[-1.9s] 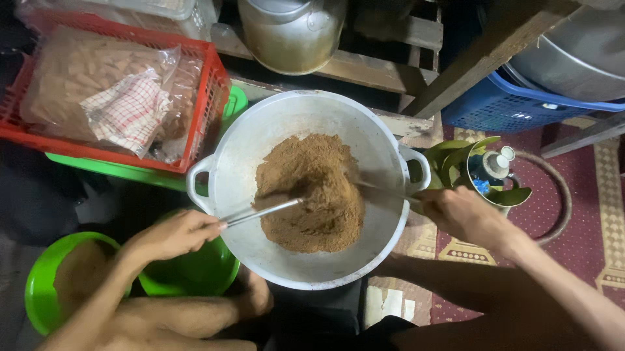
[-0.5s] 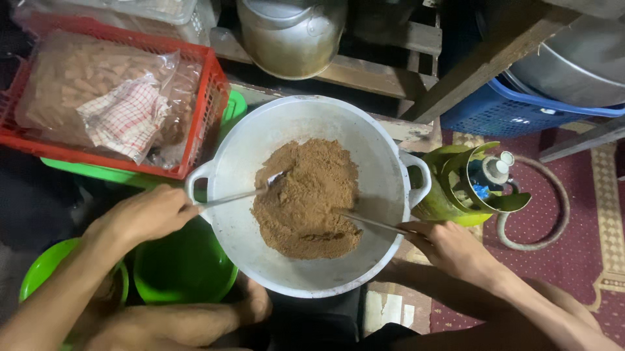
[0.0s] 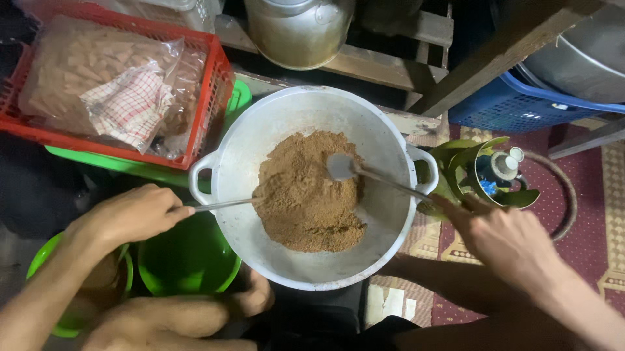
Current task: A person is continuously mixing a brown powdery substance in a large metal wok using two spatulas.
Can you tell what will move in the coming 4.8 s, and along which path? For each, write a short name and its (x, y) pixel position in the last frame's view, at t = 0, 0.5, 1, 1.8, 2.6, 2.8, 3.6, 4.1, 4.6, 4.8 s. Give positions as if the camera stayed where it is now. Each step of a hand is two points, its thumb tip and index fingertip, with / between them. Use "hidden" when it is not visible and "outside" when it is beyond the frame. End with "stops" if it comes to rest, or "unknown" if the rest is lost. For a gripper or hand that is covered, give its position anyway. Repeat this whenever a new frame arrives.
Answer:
perforated metal spatula: (234, 203) (239, 170) (222, 164) (223, 186) (285, 175) (282, 180) (297, 193) (283, 192) (244, 162) (247, 161)
solid metal spatula: (383, 179) (411, 213) (344, 241) (388, 171) (393, 176) (374, 177) (323, 198) (338, 198) (425, 203) (423, 186)
left hand: (194, 211)/(162, 229) (185, 194)/(165, 195) (153, 207)/(143, 217) (159, 223)/(133, 233) (224, 214)/(226, 218) (238, 229)/(240, 238) (267, 244)/(260, 259) (253, 248)/(247, 257) (232, 251)/(237, 257) (236, 256)/(243, 258)
right hand: (483, 209)/(430, 191) (448, 195)/(460, 204) (388, 260)/(370, 251) (457, 240)/(449, 210) (447, 259)/(444, 222) (427, 266)/(424, 230) (375, 284)/(364, 233) (373, 260)/(373, 235) (544, 196)/(539, 189) (480, 174)/(467, 180)

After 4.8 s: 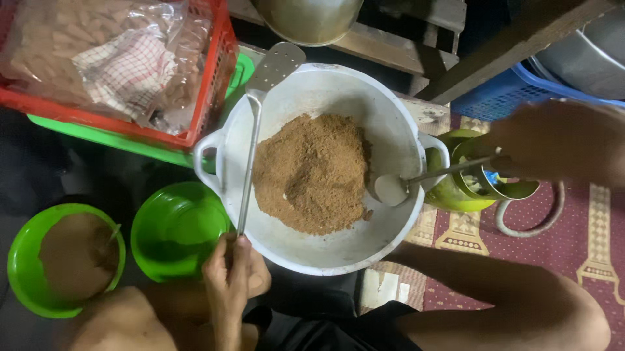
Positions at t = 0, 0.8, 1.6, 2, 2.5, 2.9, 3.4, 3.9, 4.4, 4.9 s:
perforated metal spatula: (254, 142) (230, 151) (255, 148) (226, 149) (234, 149) (245, 150) (238, 151) (231, 155) (234, 150) (236, 154)
solid metal spatula: (435, 175) (332, 197) (412, 205) (335, 231) (331, 190) (352, 227) (309, 216) (348, 171) (379, 236) (396, 211)
left hand: (242, 241)/(247, 243) (221, 247)/(231, 255) (244, 248)/(251, 260) (225, 253)/(235, 260) (229, 254)/(238, 264) (224, 251)/(246, 263) (228, 252)/(243, 263) (224, 257)/(240, 266) (228, 249)/(243, 260) (236, 253)/(246, 263)
right hand: (494, 165)/(479, 170) (399, 232)/(385, 242) (462, 189)/(484, 199) (387, 251)/(379, 253) (372, 240)/(363, 250) (418, 268)/(403, 241) (367, 255)/(347, 234) (379, 223)/(359, 216) (485, 278)/(472, 269) (450, 204)/(429, 209)

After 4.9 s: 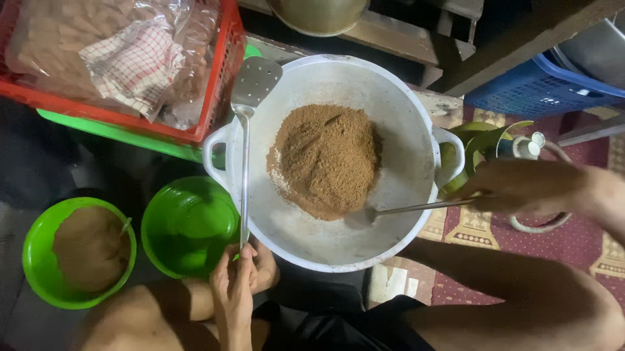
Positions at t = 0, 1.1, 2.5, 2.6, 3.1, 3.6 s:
perforated metal spatula: (245, 149) (259, 145) (310, 102) (309, 106) (296, 158) (258, 130)
solid metal spatula: (408, 209) (368, 175) (415, 166) (414, 165) (405, 166) (405, 167)
pile of brown powder: (325, 161) (341, 160) (353, 158) (353, 158) (343, 161) (345, 162)
left hand: (245, 250)/(256, 259) (231, 244)/(241, 246) (292, 90)/(267, 91) (293, 99)/(261, 91) (255, 178)/(227, 181) (194, 165)/(152, 161)
right hand: (466, 202)/(443, 207) (406, 251)/(400, 218) (426, 254)/(431, 220) (425, 252)/(429, 220) (418, 251)/(421, 217) (416, 250)/(420, 216)

